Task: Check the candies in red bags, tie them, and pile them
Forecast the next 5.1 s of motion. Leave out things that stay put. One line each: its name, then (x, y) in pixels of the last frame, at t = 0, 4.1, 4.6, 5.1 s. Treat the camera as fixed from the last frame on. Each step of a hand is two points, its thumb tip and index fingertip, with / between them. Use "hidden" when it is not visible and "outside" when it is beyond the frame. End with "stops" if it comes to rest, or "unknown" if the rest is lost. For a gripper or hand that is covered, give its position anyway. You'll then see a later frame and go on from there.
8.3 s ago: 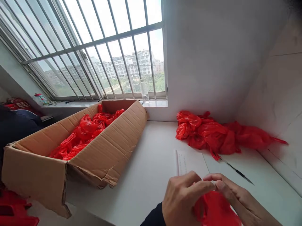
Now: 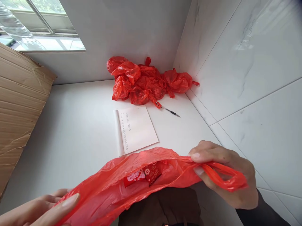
red plastic bag with floral candy packets: (139, 179) (143, 171) stops
right hand: (197, 175)/(195, 162) (167, 157)/(163, 156) (191, 146)/(190, 134) (166, 157)/(160, 158)

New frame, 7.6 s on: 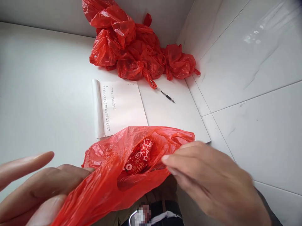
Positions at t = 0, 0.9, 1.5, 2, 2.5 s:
red plastic bag with floral candy packets: (132, 166) (139, 175) hidden hidden hidden
right hand: (178, 167)/(165, 165) (221, 150)/(220, 153) unknown

